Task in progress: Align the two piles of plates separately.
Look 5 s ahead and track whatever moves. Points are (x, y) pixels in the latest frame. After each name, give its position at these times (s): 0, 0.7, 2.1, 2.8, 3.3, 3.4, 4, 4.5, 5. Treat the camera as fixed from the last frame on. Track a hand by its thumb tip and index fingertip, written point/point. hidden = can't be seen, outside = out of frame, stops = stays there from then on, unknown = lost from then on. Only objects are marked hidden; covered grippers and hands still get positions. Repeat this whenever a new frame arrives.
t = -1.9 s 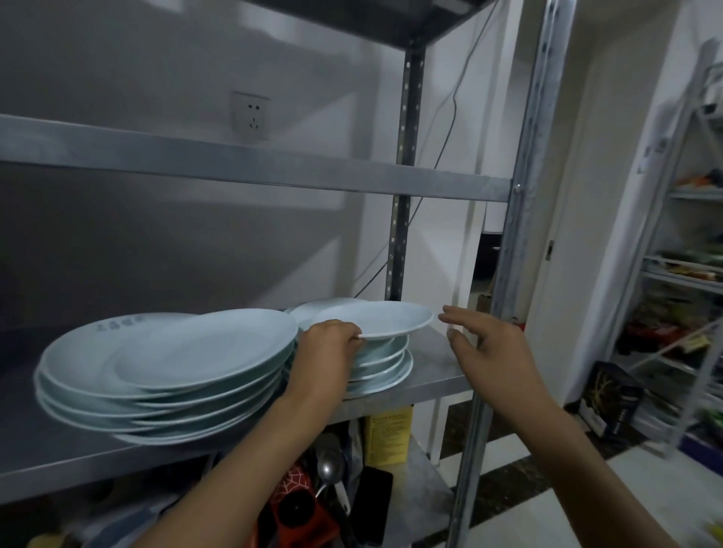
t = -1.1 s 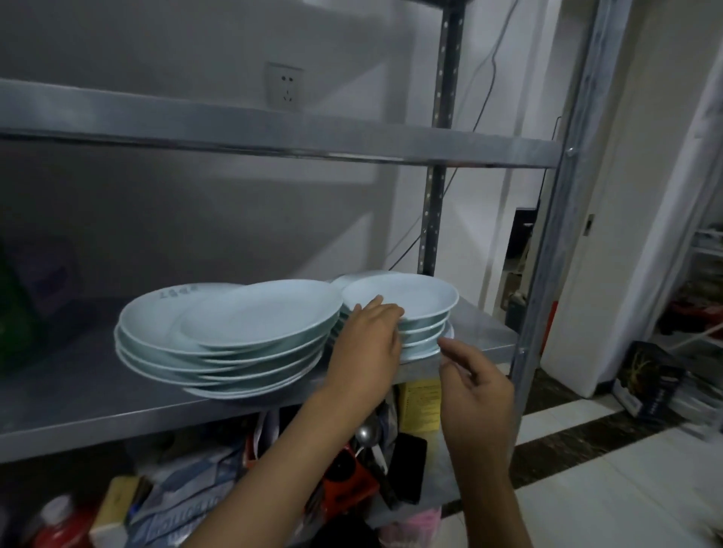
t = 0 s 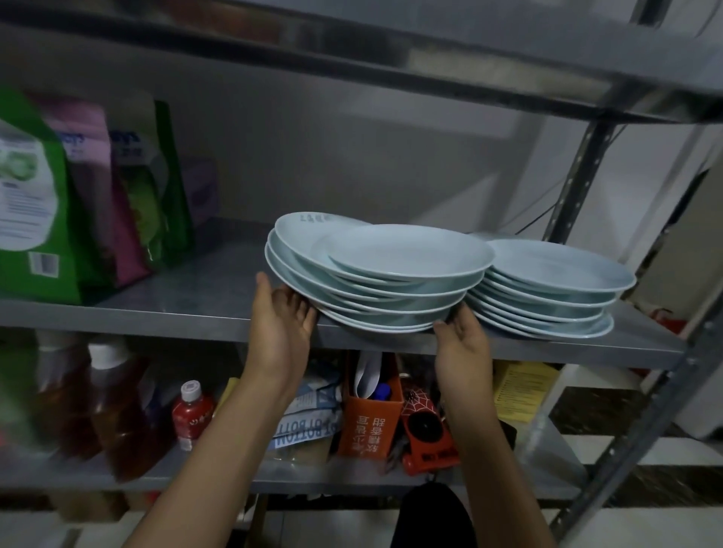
stack of large pale blue plates: (378, 273) (356, 266) (355, 264) (361, 266) (352, 264) (357, 266) (355, 274) (350, 274) (349, 274)
left hand: (267, 271)/(305, 265) (270, 255)/(295, 244) (251, 208)/(277, 213) (269, 218)/(288, 229) (267, 219)/(284, 228) (278, 222)/(295, 232) (291, 228)/(302, 233) (287, 230)/(283, 224) (399, 224)/(387, 183)
right hand: (434, 316)/(444, 282) (394, 305)/(412, 282) (450, 243)/(437, 241) (443, 249)/(436, 241) (430, 256)/(433, 244) (424, 258)/(426, 245) (424, 261)/(430, 250) (419, 260)/(427, 252) (464, 262)/(481, 232)

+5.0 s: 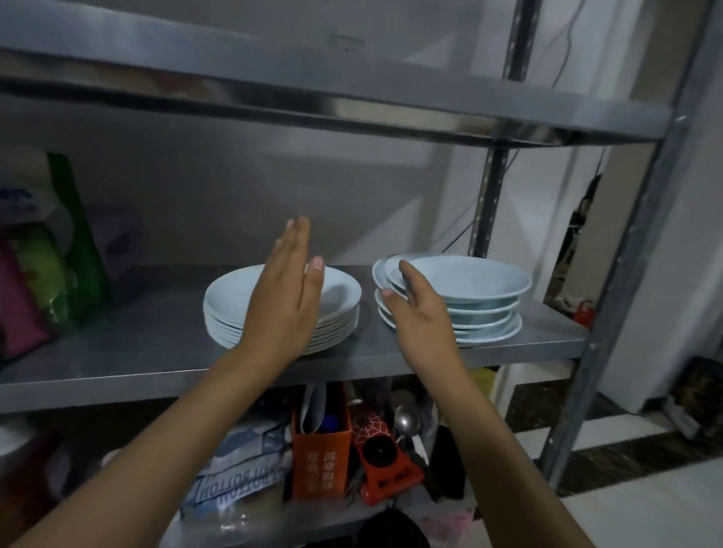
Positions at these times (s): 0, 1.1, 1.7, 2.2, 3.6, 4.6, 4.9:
small pale blue plate: (465, 278) (475, 276) (479, 276) (465, 273) (462, 273) (446, 281) (468, 286)
left hand: (316, 257)/(303, 218) (407, 287)/(422, 285) (402, 280)/(416, 286) (399, 284)/(416, 286) (390, 260)/(376, 255) (398, 274)/(386, 262) (408, 275)/(412, 276)
right hand: (384, 285)/(399, 255) (511, 316)/(511, 312) (547, 286)/(512, 295) (530, 280)/(494, 292) (520, 271)/(512, 265) (517, 273)/(498, 277) (521, 274)/(500, 277)

